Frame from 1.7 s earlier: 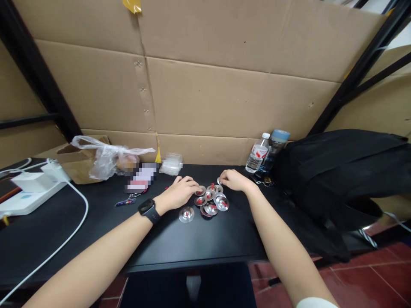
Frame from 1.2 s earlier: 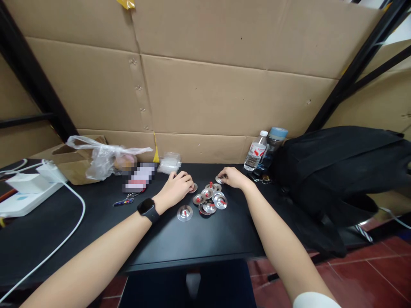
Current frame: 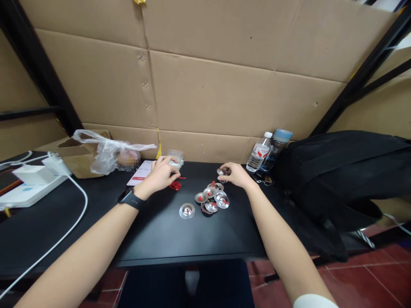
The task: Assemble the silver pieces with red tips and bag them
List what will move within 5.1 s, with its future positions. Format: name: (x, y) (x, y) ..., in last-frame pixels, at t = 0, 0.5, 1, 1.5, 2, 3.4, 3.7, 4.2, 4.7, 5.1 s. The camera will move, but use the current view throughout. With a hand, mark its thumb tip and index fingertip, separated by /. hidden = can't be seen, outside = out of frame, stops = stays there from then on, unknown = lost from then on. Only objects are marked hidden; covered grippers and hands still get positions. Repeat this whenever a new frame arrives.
silver metal disc: (187, 210) (187, 211) (195, 191) (200, 173) (224, 170) hidden hidden hidden hidden hidden
silver metal disc: (201, 198) (201, 198) (201, 198) (201, 198) (201, 198) (225, 170) (224, 177) hidden hidden hidden
silver metal disc: (209, 192) (209, 192) (209, 192) (209, 192) (209, 192) (209, 192) (209, 192) (210, 193) (195, 184) (198, 178)
red plastic tip: (188, 210) (188, 211) (195, 192) (201, 174) (182, 178) hidden hidden hidden hidden hidden
red plastic tip: (200, 198) (200, 198) (200, 198) (200, 198) (200, 198) (181, 177) hidden hidden hidden hidden
red plastic tip: hidden hidden hidden hidden hidden hidden hidden hidden (197, 189) (200, 178)
left hand: (179, 174)/(179, 177) (183, 208)/(191, 203) (196, 187)/(196, 187) (194, 175)/(194, 173) (179, 178)/(179, 179) (179, 176)/(177, 179) (174, 180)/(175, 182) (200, 195)/(213, 196) (193, 184)/(195, 185) (193, 175)/(190, 174)
right hand: (219, 179)/(220, 171) (223, 185)/(221, 177) (198, 199)/(194, 182) (199, 180)/(198, 167) (221, 176)/(219, 169) (220, 177)/(220, 169) (222, 181)/(219, 175) (220, 177)/(218, 173) (203, 190)/(200, 173) (193, 187)/(193, 171)

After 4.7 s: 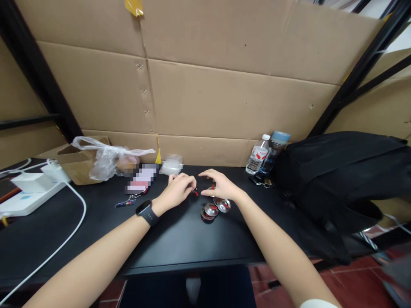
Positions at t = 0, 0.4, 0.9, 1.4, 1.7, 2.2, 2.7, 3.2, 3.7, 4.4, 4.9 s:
silver metal disc: (195, 188) (197, 181) (220, 171) (221, 180) hidden hidden hidden hidden hidden hidden hidden
silver metal disc: (212, 191) (212, 191) (212, 191) (212, 191) (210, 192) (201, 183) (197, 180) (222, 175) hidden hidden hidden
silver metal disc: (218, 191) (218, 191) (218, 191) (218, 191) (218, 191) (218, 191) (218, 191) (218, 191) (216, 191) (200, 186) (195, 183)
red plastic tip: (196, 193) (198, 181) (180, 180) hidden hidden hidden hidden hidden hidden hidden hidden
red plastic tip: (213, 187) (213, 187) (213, 187) (213, 187) (211, 189) (203, 182) (199, 182) (177, 184) hidden hidden hidden
red plastic tip: hidden hidden hidden hidden hidden hidden hidden hidden hidden (202, 190) (200, 182)
left hand: (191, 188)/(194, 189) (192, 179)/(189, 178) (176, 177)/(175, 177) (174, 180)/(176, 182) (182, 184)/(182, 187) (192, 184)/(193, 185) (195, 180)/(195, 180) (179, 182)/(177, 182) (179, 184)/(178, 185) (196, 185)/(199, 186) (194, 180)/(195, 181)
right hand: (202, 194)/(199, 177) (192, 191)/(192, 175) (216, 178)/(216, 168) (218, 184)/(215, 181) (213, 188)/(211, 188) (203, 182)/(204, 182) (196, 187)/(202, 179) (219, 181)/(218, 174) (223, 190)/(216, 187) (203, 187)/(201, 186) (198, 185)/(194, 173)

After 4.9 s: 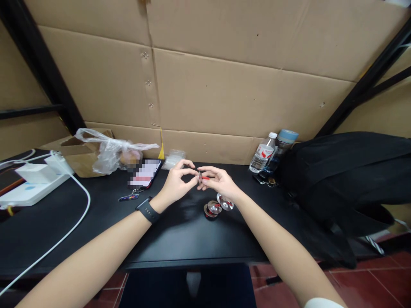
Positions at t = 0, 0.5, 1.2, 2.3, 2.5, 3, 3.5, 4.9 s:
silver metal disc: (200, 180) (210, 172) (228, 176) hidden hidden hidden hidden hidden
silver metal disc: (227, 203) (227, 203) (227, 203) (206, 181) (204, 181) (224, 171) (227, 177) hidden
silver metal disc: (222, 196) (222, 196) (222, 196) (222, 196) (222, 196) (222, 196) (222, 196) (230, 170)
red plastic tip: (205, 179) (195, 171) (177, 182) hidden hidden hidden hidden hidden
red plastic tip: (230, 205) (230, 205) (230, 205) (207, 182) (204, 181) (184, 179) (181, 184) hidden
red plastic tip: hidden hidden hidden hidden hidden (219, 195) (219, 195) (184, 186)
left hand: (199, 177)/(200, 177) (189, 168)/(190, 171) (177, 180)/(175, 182) (199, 183)/(200, 181) (200, 181)/(200, 182) (181, 178)/(181, 179) (179, 182)/(176, 184) (182, 182)/(179, 186)
right hand: (203, 182)/(199, 170) (209, 180)/(208, 166) (226, 182)/(224, 174) (209, 191)/(203, 176) (203, 192)/(198, 175) (223, 180)/(218, 169) (226, 182)/(225, 176) (229, 167)/(232, 166)

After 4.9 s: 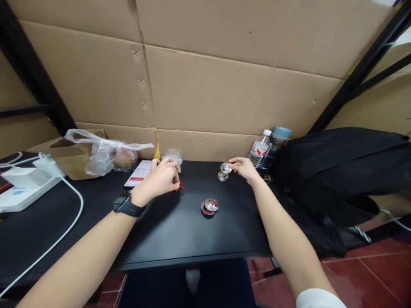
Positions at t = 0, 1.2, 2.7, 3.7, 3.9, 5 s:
silver metal disc: (211, 204) (209, 188) (223, 175) hidden hidden hidden
silver metal disc: (207, 209) (207, 209) (207, 209) (207, 206) (203, 194) (196, 175)
red plastic tip: (214, 204) (210, 187) (176, 181) hidden hidden hidden
red plastic tip: hidden (207, 208) (207, 208) (206, 207) (199, 198) (202, 175)
left hand: (178, 181)/(176, 185) (188, 181)/(187, 182) (176, 179)/(174, 181) (182, 180)/(185, 178) (179, 182)/(188, 181) (197, 178)/(192, 172)
right hand: (225, 165)/(228, 163) (209, 200)/(206, 186) (222, 179)/(222, 174) (213, 218)/(201, 202) (208, 203)/(197, 192) (196, 186)/(198, 166)

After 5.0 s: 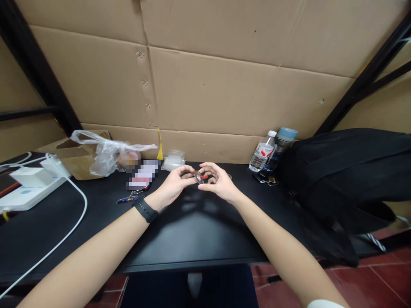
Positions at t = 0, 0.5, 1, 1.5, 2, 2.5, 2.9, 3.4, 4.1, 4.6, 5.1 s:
silver metal disc: (199, 177) (199, 180) (198, 181) (224, 172) (226, 176) stops
red plastic tip: (204, 177) (202, 181) (201, 182) (179, 181) hidden hidden hidden hidden hidden hidden hidden
left hand: (199, 180)/(195, 174) (199, 180)/(189, 173) (196, 185)/(189, 176) (175, 181)/(179, 175) (176, 182)/(182, 177) (176, 195)/(188, 181) (188, 197)/(191, 185) (188, 198)/(193, 185) (186, 198)/(190, 185) (195, 195)/(193, 179) (195, 194)/(193, 179)
right hand: (199, 189)/(200, 168) (196, 192)/(196, 172) (196, 194)/(195, 176) (222, 181)/(219, 168) (225, 182)/(224, 174) (226, 183)/(222, 172) (226, 185)/(224, 173) (228, 184)/(226, 173) (227, 184)/(225, 175) (222, 192)/(231, 174) (222, 191)/(232, 174)

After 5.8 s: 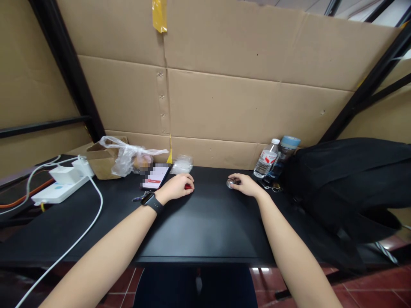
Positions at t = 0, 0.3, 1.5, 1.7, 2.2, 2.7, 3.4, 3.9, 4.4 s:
silver metal disc: (231, 182) (231, 182) (217, 175) (211, 176) (205, 178) (205, 179) (204, 185) (213, 199) (214, 199)
red plastic tip: hidden hidden (199, 178) (202, 178) (204, 179) (206, 179) (208, 185) (215, 196) (215, 196)
left hand: (193, 189)/(193, 191) (192, 190)/(192, 191) (202, 180)/(201, 179) (203, 180)/(203, 179) (202, 179)/(203, 181) (203, 180)/(204, 181) (207, 192)/(209, 183) (193, 189)/(197, 189) (198, 184)/(198, 186)
right hand: (231, 186)/(228, 179) (232, 186)/(228, 179) (216, 182)/(216, 173) (211, 182)/(212, 173) (205, 186)/(208, 178) (208, 181)/(208, 183) (210, 184)/(210, 186) (217, 192)/(218, 194) (233, 186)/(230, 178)

